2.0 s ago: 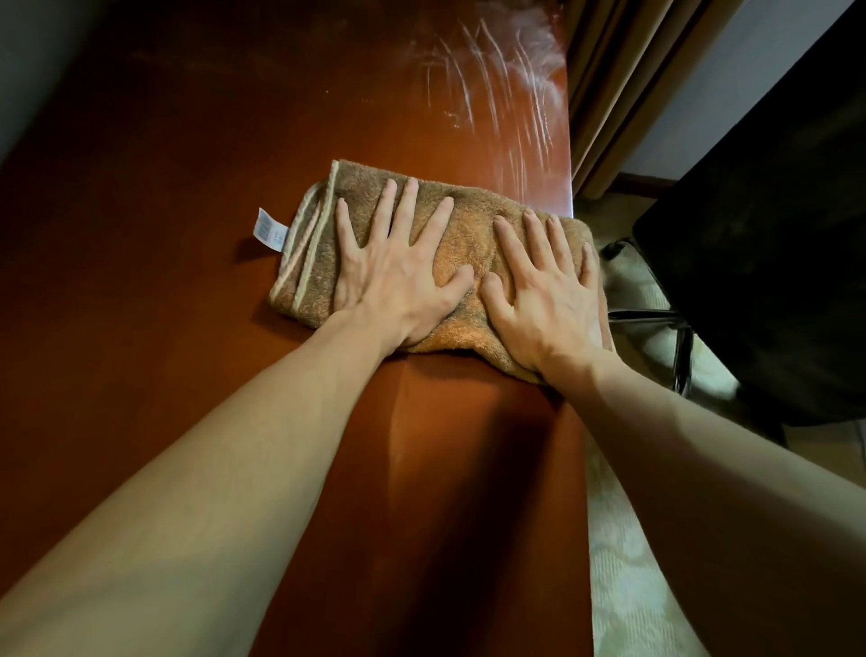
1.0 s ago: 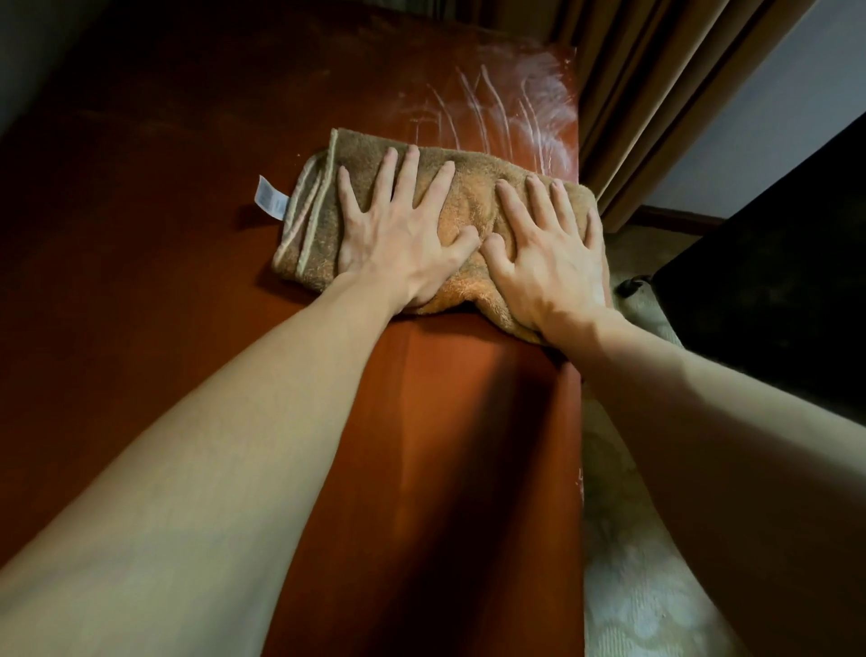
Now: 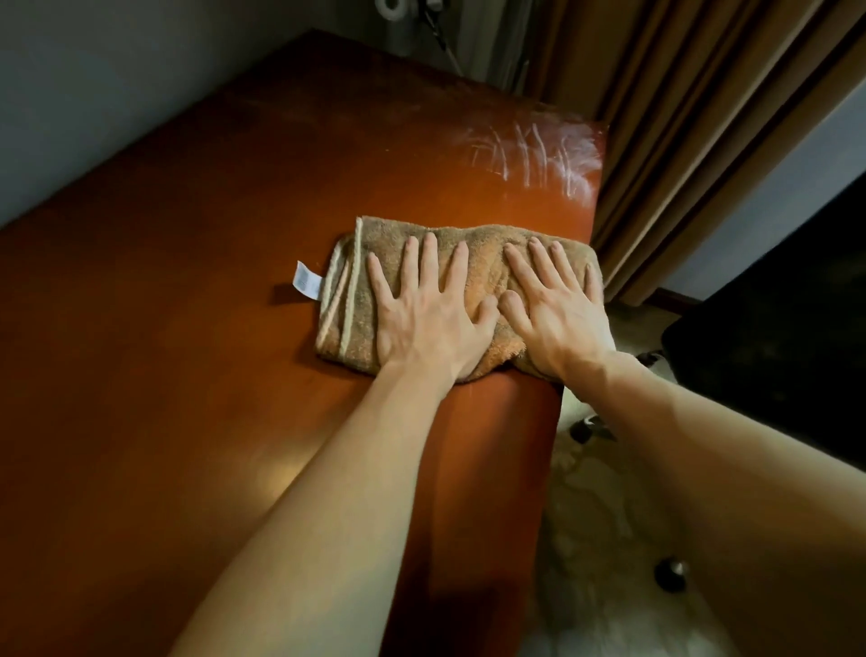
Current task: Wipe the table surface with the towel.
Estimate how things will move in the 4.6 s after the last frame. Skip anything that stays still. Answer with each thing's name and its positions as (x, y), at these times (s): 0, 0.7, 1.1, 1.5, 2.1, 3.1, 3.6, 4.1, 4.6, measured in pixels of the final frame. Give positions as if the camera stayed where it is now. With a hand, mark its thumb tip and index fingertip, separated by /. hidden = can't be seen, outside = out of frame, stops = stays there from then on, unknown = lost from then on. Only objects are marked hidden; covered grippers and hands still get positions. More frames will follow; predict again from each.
brown folded towel: (467, 295) (478, 282) (483, 272) (476, 263) (434, 221) (345, 165) (301, 142) (272, 129) (254, 118)
left hand: (492, 289)/(462, 232) (493, 267)/(451, 215) (477, 259)/(420, 207) (475, 256)/(432, 207) (430, 221)/(363, 192) (341, 157)/(274, 148) (294, 133)/(228, 126) (263, 116)/(190, 113) (246, 109)/(174, 107)
right hand: (509, 287)/(513, 239) (506, 264)/(498, 220) (498, 260)/(489, 216) (486, 250)/(472, 206) (442, 202)/(415, 166) (350, 155)/(309, 125) (303, 132)/(262, 105) (273, 111)/(235, 87) (253, 100)/(213, 81)

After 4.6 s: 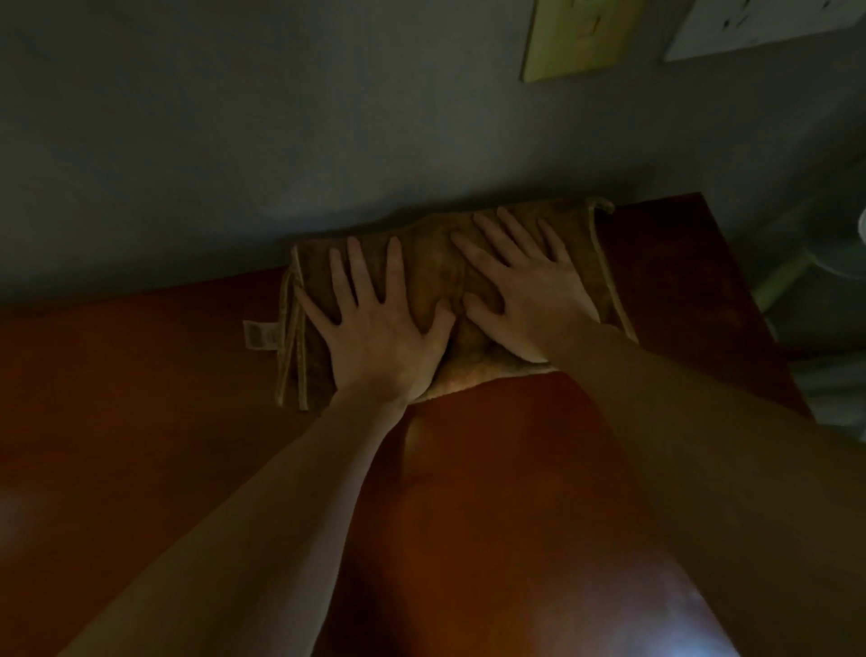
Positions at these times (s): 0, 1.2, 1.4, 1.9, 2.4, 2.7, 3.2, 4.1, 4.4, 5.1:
brown folded towel: (453, 302) (485, 378) (498, 440) (514, 580) outside outside outside outside outside outside
left hand: (445, 297)/(388, 242) (478, 379)/(432, 300) (492, 440)/(448, 351) (510, 584)/(474, 469) outside/(471, 566) outside outside outside outside/(679, 650) outside/(832, 615)
right hand: (465, 291)/(460, 227) (502, 390)/(517, 314) (515, 459)/(538, 377) (537, 602)/(573, 515) outside/(570, 638) outside outside outside outside outside

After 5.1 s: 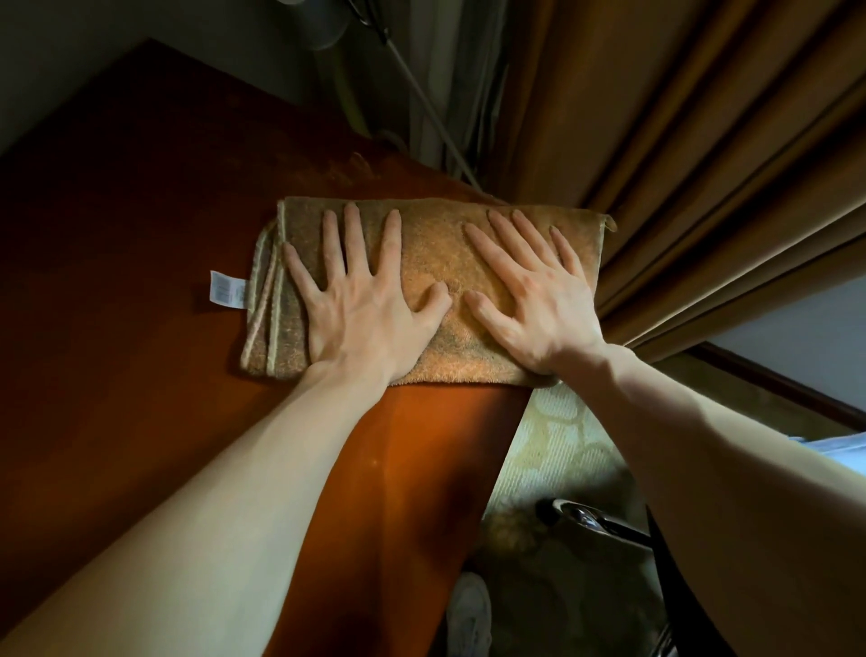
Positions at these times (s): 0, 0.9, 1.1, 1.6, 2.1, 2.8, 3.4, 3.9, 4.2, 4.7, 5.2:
brown folded towel: (430, 291) (443, 260) (437, 301) (350, 477) (313, 511) (339, 289) (345, 174) (334, 156) (346, 184) (323, 351) (263, 516)
left hand: (442, 277)/(389, 205) (457, 252)/(406, 188) (444, 298)/(389, 232) (342, 491)/(277, 406) (311, 515)/(243, 426) (331, 282)/(273, 213) (342, 151)/(300, 103) (341, 129)/(304, 85) (345, 167)/(296, 117) (306, 343)/(258, 278) (244, 529)/(187, 447)
right hand: (471, 285)/(475, 220) (485, 255)/(488, 192) (472, 300)/(474, 228) (376, 473)/(381, 376) (340, 483)/(348, 398) (353, 267)/(365, 208) (356, 152)/(363, 118) (359, 127)/(373, 150) (365, 162)/(379, 134) (335, 328)/(355, 262) (274, 493)/(298, 397)

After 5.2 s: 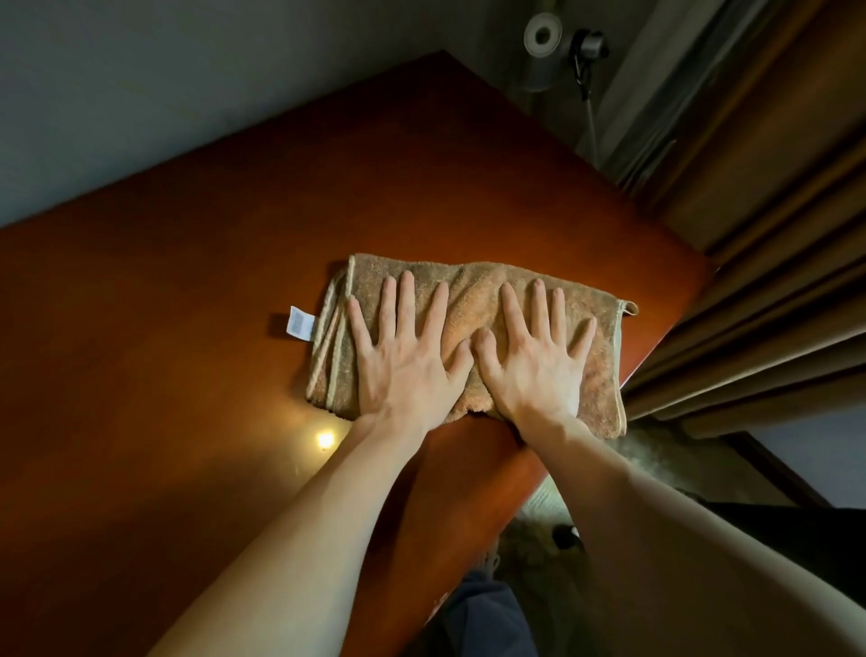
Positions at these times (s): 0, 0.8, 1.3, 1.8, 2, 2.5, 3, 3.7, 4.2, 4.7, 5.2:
brown folded towel: (468, 343) (459, 231) (453, 138) (446, 104) (442, 93) (430, 88) (432, 86) (430, 91) (452, 140) (462, 267) (448, 405)
left hand: (468, 336)/(441, 279) (465, 221)/(427, 174) (456, 127)/(422, 92) (440, 84)/(422, 56) (437, 74)/(420, 45) (425, 59)/(404, 76) (433, 66)/(406, 46) (436, 78)/(409, 48) (459, 134)/(422, 101) (474, 266)/(423, 208) (460, 415)/(416, 327)
right hand: (486, 327)/(511, 280) (473, 210)/(484, 175) (464, 120)/(471, 98) (456, 90)/(452, 73) (452, 78)/(450, 61) (439, 55)/(435, 40) (447, 61)/(444, 45) (445, 69)/(444, 45) (465, 123)/(462, 98) (481, 255)/(487, 215) (475, 397)/(489, 339)

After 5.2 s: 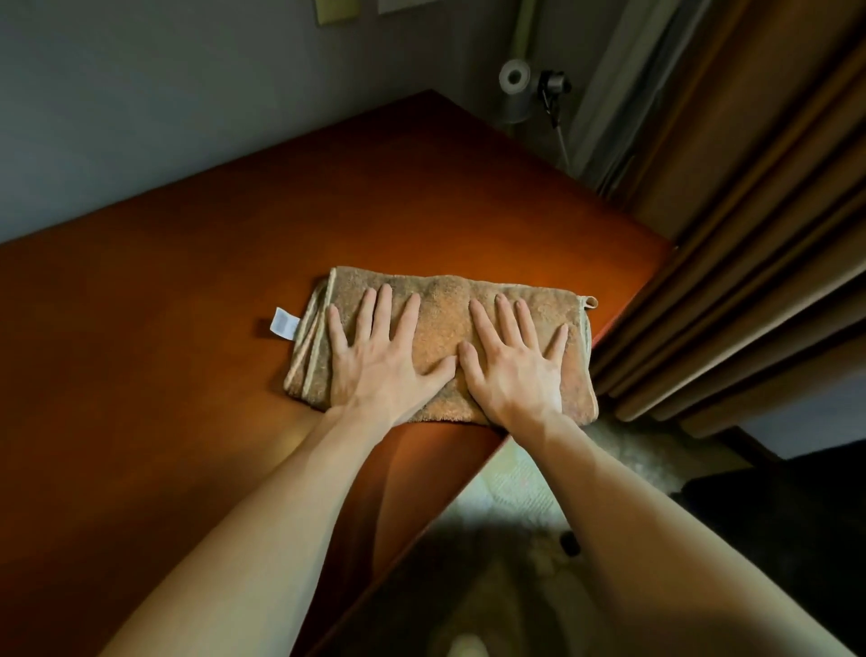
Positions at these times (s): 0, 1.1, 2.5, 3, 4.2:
brown folded towel: (444, 350) (333, 536) outside outside outside
left hand: (454, 351)/(414, 286) (355, 568)/(313, 465) outside outside outside
right hand: (466, 339)/(477, 295) (383, 529)/(410, 459) outside outside outside

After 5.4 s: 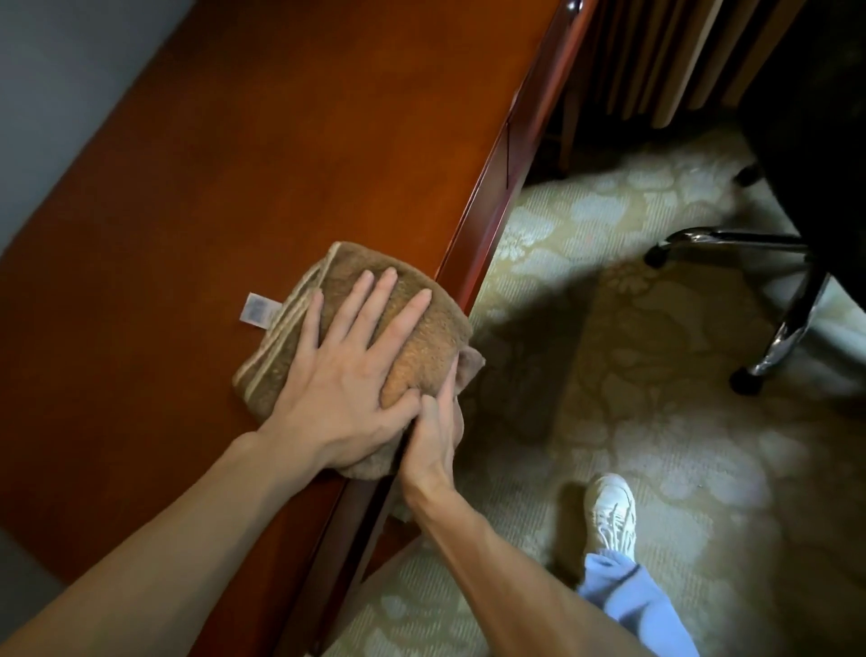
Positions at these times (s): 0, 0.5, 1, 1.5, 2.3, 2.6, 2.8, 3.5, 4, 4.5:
brown folded towel: (365, 355) (431, 194) (487, 77) outside outside outside outside outside outside outside
left hand: (422, 390)/(422, 289) (488, 213)/(489, 126) (544, 78)/outside outside outside outside outside outside outside outside
right hand: (420, 385)/(452, 337) (488, 223)/(524, 184) (541, 100)/(563, 85) (581, 7)/(592, 1) (571, 31)/(577, 30) (586, 54)/(583, 33) outside outside outside outside

